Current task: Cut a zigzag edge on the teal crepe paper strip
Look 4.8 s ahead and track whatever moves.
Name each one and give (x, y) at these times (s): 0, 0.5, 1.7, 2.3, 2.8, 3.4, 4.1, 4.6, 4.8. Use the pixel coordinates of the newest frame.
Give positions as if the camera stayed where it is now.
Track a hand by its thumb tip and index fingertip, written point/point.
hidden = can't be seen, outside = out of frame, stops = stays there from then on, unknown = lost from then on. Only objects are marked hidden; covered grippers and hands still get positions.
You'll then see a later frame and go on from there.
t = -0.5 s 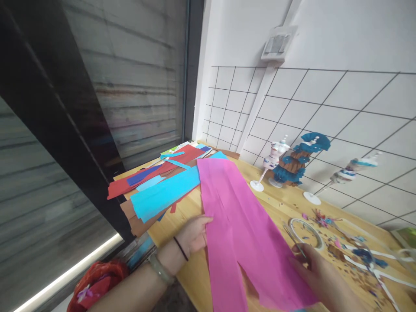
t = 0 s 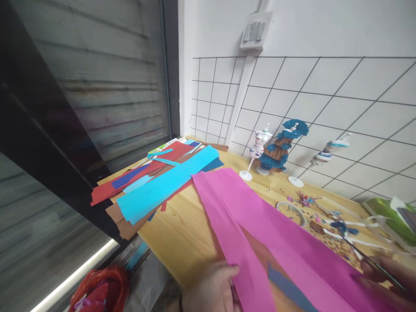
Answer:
wide pink crepe paper sheet: (276, 243) (288, 257) (281, 241) (278, 236) (277, 235) (274, 233) (270, 229) stops
yellow-handled thread snips: (322, 251) (373, 283) (266, 258) (258, 248) (258, 247) (258, 248) (253, 240) (252, 238) (250, 236)
left hand: (239, 265)/(248, 268) (240, 252)/(249, 253) (221, 223)/(216, 231) stops

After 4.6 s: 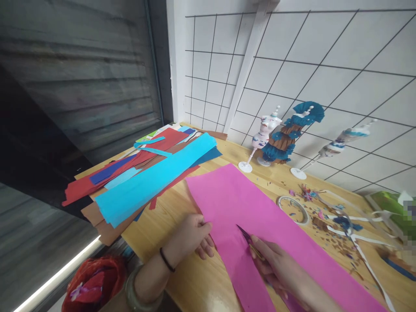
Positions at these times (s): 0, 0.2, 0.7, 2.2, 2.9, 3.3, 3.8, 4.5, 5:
yellow-handled thread snips: (251, 241) (249, 239) (248, 236) (239, 225) (236, 221) (234, 218) (232, 215) (229, 212) (226, 208)
right hand: (248, 234)/(255, 257) (247, 232)/(253, 255) (246, 230)/(249, 251) (238, 220)/(243, 237) (234, 216)/(241, 232) (232, 213)/(240, 230) (230, 211)/(238, 226) (227, 207)/(234, 223) (224, 205)/(230, 220)

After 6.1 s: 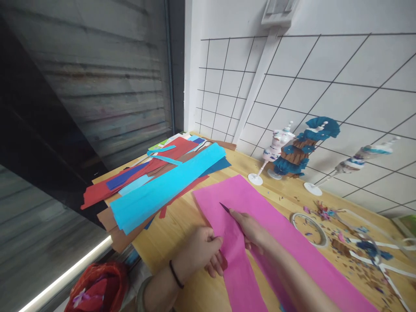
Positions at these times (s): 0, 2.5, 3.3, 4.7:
wide pink crepe paper sheet: (285, 240) (271, 228) (270, 226) outside
yellow-handled thread snips: (231, 213) (219, 197) (216, 194) outside
left hand: (222, 239)/(222, 247) (224, 241)/(221, 247) (225, 239)/(221, 246) (214, 202)/(201, 204)
right hand: (230, 209)/(230, 226) (217, 193)/(217, 207) (213, 191)/(214, 197) outside

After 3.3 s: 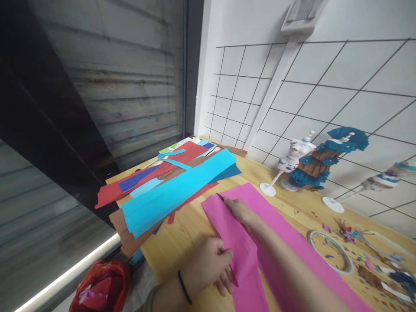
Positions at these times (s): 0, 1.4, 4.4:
wide pink crepe paper sheet: (294, 250) outside (169, 183)
narrow pink crepe paper strip: hidden (258, 291) outside
yellow-handled thread snips: (226, 202) outside hidden
left hand: (236, 253)/(231, 260) (225, 211)/(211, 212) (171, 172)/(163, 159)
right hand: (223, 199)/(223, 205) outside unknown

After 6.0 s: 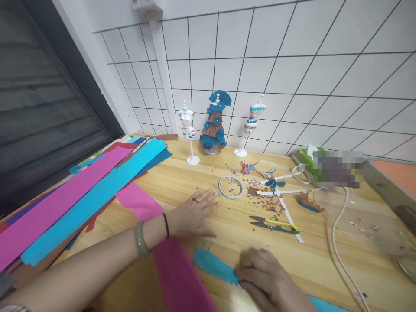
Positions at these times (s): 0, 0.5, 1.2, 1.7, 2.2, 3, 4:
teal zigzag-edged paper strip: (231, 276) (232, 276) (236, 280) (235, 281) (235, 281) (238, 283) (249, 237)
white tape roll: (230, 187) (230, 187) (230, 187) (230, 187) (230, 187) (181, 168) (110, 218)
left hand: (214, 237)/(221, 204) (215, 219)/(219, 193) (217, 188)/(212, 172) (227, 212)/(221, 189) (219, 197)/(223, 190) (178, 180)/(181, 181) (110, 238)/(117, 233)
right hand: (243, 280)/(236, 282) (240, 283)/(236, 285) (243, 282)/(237, 284) (241, 281)/(236, 282) (240, 281)/(235, 283) (243, 282)/(236, 281) (216, 186)/(216, 186)

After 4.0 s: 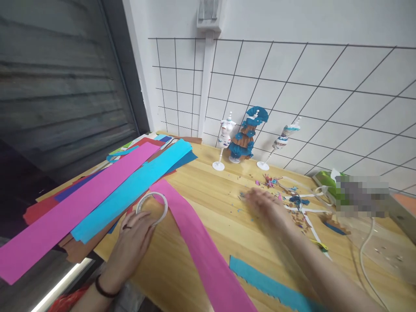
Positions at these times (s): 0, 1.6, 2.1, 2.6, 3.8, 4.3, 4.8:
narrow pink crepe paper strip: (207, 256) (207, 256) hidden hidden (244, 255) (241, 245) (235, 237)
left hand: (153, 227)/(157, 223) (152, 227)/(157, 222) (153, 228)/(157, 224) (154, 227)/(156, 223) (215, 248)/(218, 217) (213, 241)/(223, 218) (212, 241)/(221, 218)
right hand: (254, 193)/(251, 193) (266, 257)/(258, 242) unknown

